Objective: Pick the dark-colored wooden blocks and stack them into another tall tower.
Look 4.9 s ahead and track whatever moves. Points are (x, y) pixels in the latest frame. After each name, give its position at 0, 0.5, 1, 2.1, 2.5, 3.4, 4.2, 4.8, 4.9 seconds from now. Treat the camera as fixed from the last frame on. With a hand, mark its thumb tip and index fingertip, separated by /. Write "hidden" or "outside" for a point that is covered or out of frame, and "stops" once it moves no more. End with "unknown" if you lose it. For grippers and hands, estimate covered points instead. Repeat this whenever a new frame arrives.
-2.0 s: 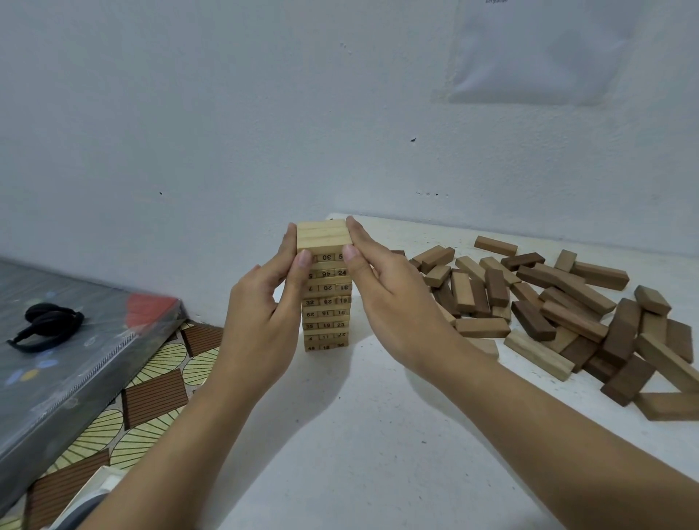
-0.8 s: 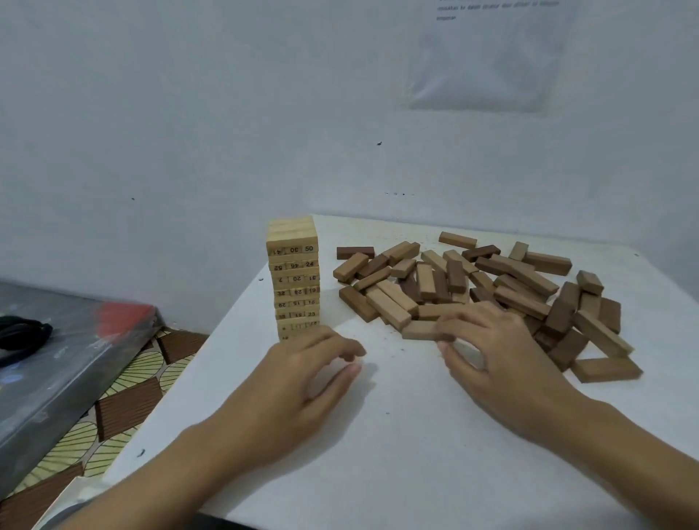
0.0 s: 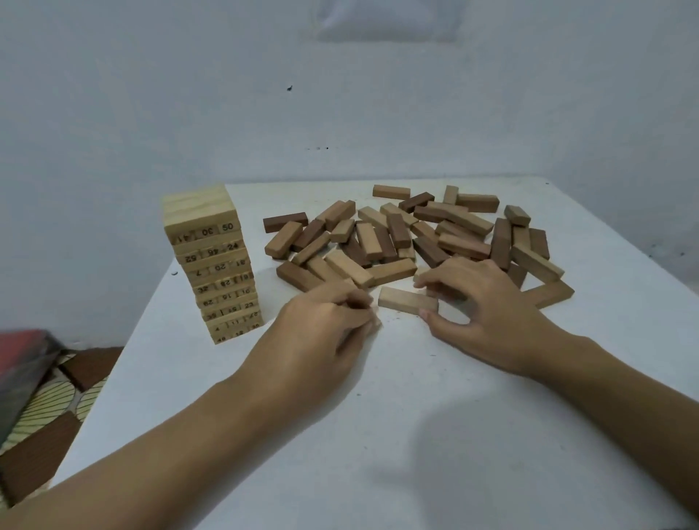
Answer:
pale wooden block: (407, 302) (439, 308) (466, 325) (474, 305) (470, 307) (411, 325) (420, 326) (539, 343) (568, 341)
pale wooden block: (446, 288) (446, 288) (446, 288) (446, 288) (446, 295) (435, 331) (447, 326) (567, 345) (595, 343)
dark brown wooden block: (430, 251) (430, 251) (430, 251) (430, 251) (435, 251) (404, 309) (419, 328) (532, 347) (559, 343)
pale wooden block: (374, 289) (393, 306) (410, 310) (415, 324) (415, 330) hidden hidden hidden hidden
left hand: (368, 322)/(379, 322) (407, 337)/(414, 328) (445, 347)/(423, 338) (455, 347)/(440, 311) (459, 348)/(441, 315) (427, 359)/(395, 323) (439, 359)/(420, 312) (552, 382)/(528, 328) (578, 377)/(545, 323)
right hand: (422, 309)/(414, 291) (420, 326)/(417, 326) (440, 319)/(419, 307) (474, 264)/(444, 252) (457, 271)/(436, 282) (438, 309)/(429, 296) (443, 348)/(418, 304) (563, 378)/(531, 322) (589, 376)/(562, 318)

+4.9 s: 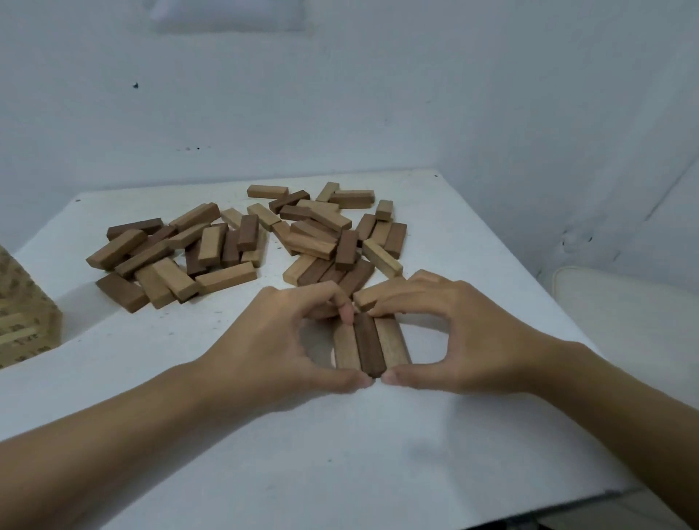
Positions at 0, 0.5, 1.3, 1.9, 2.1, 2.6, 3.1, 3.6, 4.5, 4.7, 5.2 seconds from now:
pale wooden block: (346, 344) (370, 304) (369, 318) stops
pale wooden block: (393, 343) (413, 303) (411, 314) stops
dark brown wooden block: (370, 344) (391, 304) (391, 318) stops
light tan wooden block: (382, 258) (382, 258) (382, 258) (394, 241) (393, 241) (382, 228) (337, 234) (245, 327) (269, 339) (276, 337) (278, 335)
dark brown wooden block: (356, 276) (356, 276) (356, 276) (365, 254) (364, 255) (357, 261) (300, 253) (230, 348) (252, 350) (261, 347) (265, 346)
left hand: (369, 382)/(346, 325) (397, 333)/(372, 285) (392, 351)/(372, 293) (347, 274)/(347, 269) (355, 276)/(351, 270) (359, 265)/(344, 271) (279, 262)/(276, 256) (200, 337)/(214, 331) (209, 328)/(241, 326) (214, 329)/(251, 327) (194, 312)/(238, 312)
right hand: (383, 379)/(365, 318) (400, 330)/(391, 280) (404, 349)/(392, 293) (395, 240)/(388, 239) (394, 241)/(388, 238) (398, 231)/(385, 205) (354, 234)/(327, 213) (242, 313)/(240, 319) (289, 295)/(274, 289) (295, 298)/(278, 292) (289, 290)/(266, 271)

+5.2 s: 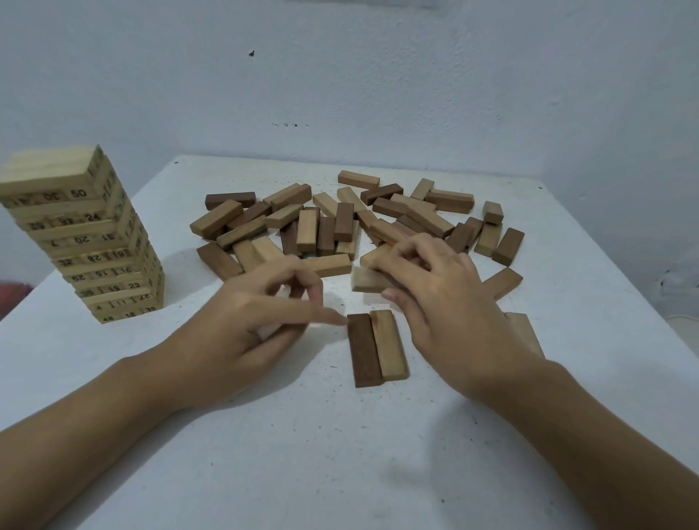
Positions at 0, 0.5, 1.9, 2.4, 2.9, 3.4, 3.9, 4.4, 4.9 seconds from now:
pale wooden block: (374, 280) (316, 367) (319, 315) (319, 312) (318, 312) (330, 293) (478, 277) (504, 310) (514, 310)
light tan wooden block: (390, 344) hidden (324, 360) (322, 355) (323, 356) (330, 344) (480, 323) (502, 352) (508, 354)
dark brown wooden block: (365, 350) (361, 377) (320, 335) (321, 330) (321, 331) (331, 318) (482, 298) (506, 328) (516, 328)
left hand: (307, 303)/(347, 311) (276, 285)/(292, 299) (309, 389)/(317, 323) (310, 373)/(314, 333) (312, 371)/(315, 331) (322, 361)/(324, 298) (467, 345)/(456, 286) (502, 369)/(492, 313) (507, 366)/(479, 270)
right hand: (392, 293)/(372, 269) (360, 356)/(302, 347) (339, 367)/(346, 295) (345, 358)/(356, 305) (332, 362)/(345, 292) (344, 359)/(348, 289) (505, 341)/(486, 268) (527, 367)/(507, 302) (557, 350)/(531, 279)

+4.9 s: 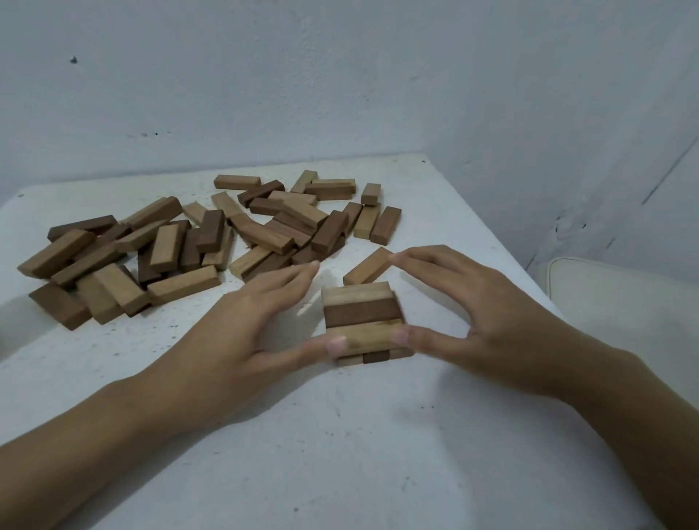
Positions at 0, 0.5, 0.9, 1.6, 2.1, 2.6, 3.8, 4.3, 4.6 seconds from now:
pale wooden block: (357, 293) (361, 293) (363, 294) (366, 295) (372, 292) (383, 289) stops
light tan wooden block: (366, 337) (368, 338) (371, 336) (373, 339) (378, 337) (388, 332) stops
dark brown wooden block: (362, 311) (365, 312) (367, 311) (370, 314) (375, 311) (386, 308) stops
left hand: (342, 354)/(331, 258) (349, 360)/(333, 280) (350, 358)/(331, 280) (350, 357)/(332, 282) (355, 354)/(339, 283) (347, 346)/(354, 282) (375, 354)/(362, 259) (377, 371)/(352, 266) (367, 351)/(354, 278)
right hand: (396, 325)/(383, 257) (401, 355)/(393, 280) (401, 339)/(396, 288) (407, 351)/(392, 286) (405, 341)/(401, 296) (427, 347)/(404, 285) (416, 346)/(401, 278) (427, 336)/(405, 266) (422, 335)/(403, 273)

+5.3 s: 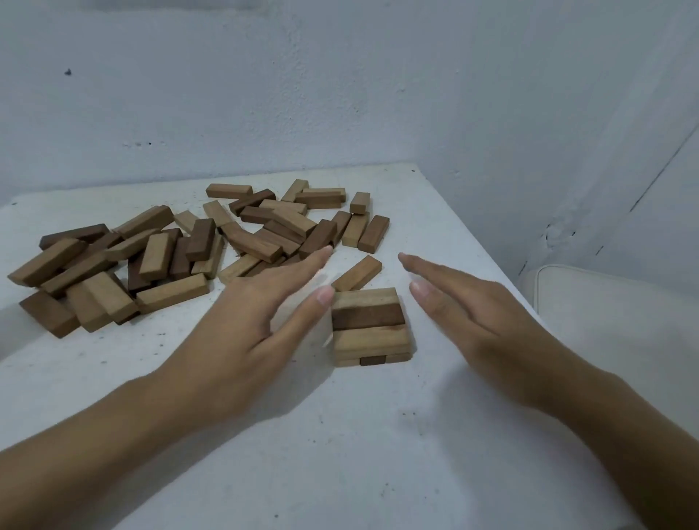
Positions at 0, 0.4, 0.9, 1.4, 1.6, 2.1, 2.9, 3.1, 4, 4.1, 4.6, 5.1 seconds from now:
orange-brown wooden block: (357, 273) (364, 268) (313, 238) (169, 351) (150, 380) (144, 387) (181, 383) (174, 397) (154, 391) (155, 391) (160, 387) (154, 374)
medium brown wooden block: (374, 233) (371, 235) (381, 238) (220, 286) (213, 324) (181, 341) (199, 352) (190, 371) (181, 385) (181, 384) (184, 378) (183, 365)
light tan wooden block: (110, 297) (110, 297) (110, 297) (110, 297) (110, 297) (111, 298) (153, 380) (147, 382) (137, 393) (137, 393) (141, 392) (133, 379)
left hand: (328, 291)/(342, 249) (378, 267)/(351, 259) (320, 237)/(322, 227) (192, 326)/(195, 336) (167, 355)/(182, 353) (125, 314)/(128, 279) (153, 435)/(173, 346) (159, 437)/(164, 337) (128, 454)/(150, 345) (127, 459)/(148, 346) (147, 445)/(159, 361) (154, 432)/(152, 337)
right hand: (418, 281)/(396, 251) (393, 231)/(369, 235) (373, 240)/(370, 231) (216, 287)/(211, 273) (204, 312)/(201, 313) (125, 380)/(139, 350) (178, 366)/(167, 345) (175, 405)/(156, 373) (156, 432)/(146, 345) (157, 434)/(148, 342) (156, 440)/(165, 355) (154, 438)/(156, 350)

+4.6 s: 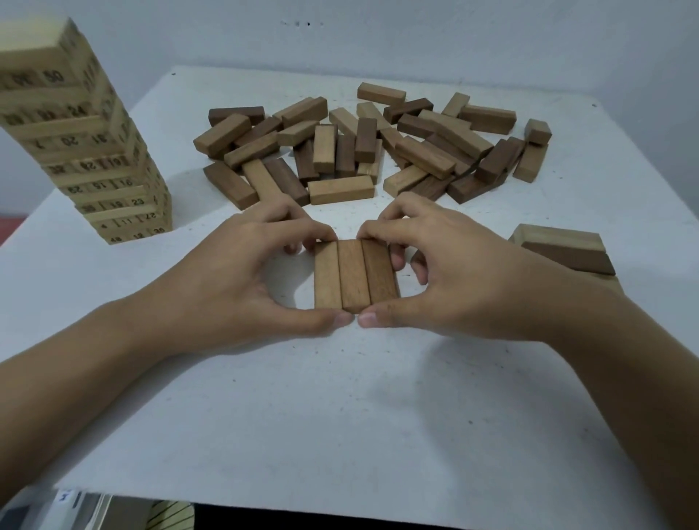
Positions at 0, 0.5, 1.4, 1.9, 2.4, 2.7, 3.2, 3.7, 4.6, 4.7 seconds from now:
orange-brown wooden block: (354, 275) (369, 260) (610, 231) (595, 248) (600, 253) (600, 253) (589, 256) stops
medium brown wooden block: (380, 272) (401, 258) (646, 231) (630, 250) (630, 255) (630, 255) (619, 258) stops
light tan wooden block: (327, 276) (340, 261) (578, 229) (562, 246) (574, 246) (567, 250) (561, 249) stops
left hand: (346, 324)/(343, 252) (363, 314)/(355, 225) (594, 279)/(581, 207) (588, 294)/(570, 224) (608, 277)/(551, 189) (590, 301)/(548, 202) (564, 286)/(538, 214) (569, 289)/(530, 212) (574, 292)/(530, 219) (572, 291)/(529, 223)
right hand: (353, 323)/(346, 248) (370, 320)/(362, 238) (625, 284)/(587, 205) (599, 301)/(572, 220) (673, 198)/(593, 169) (651, 276)/(616, 211) (631, 288)/(604, 223) (633, 291)/(596, 227) (612, 299)/(605, 218) (607, 303)/(599, 219)

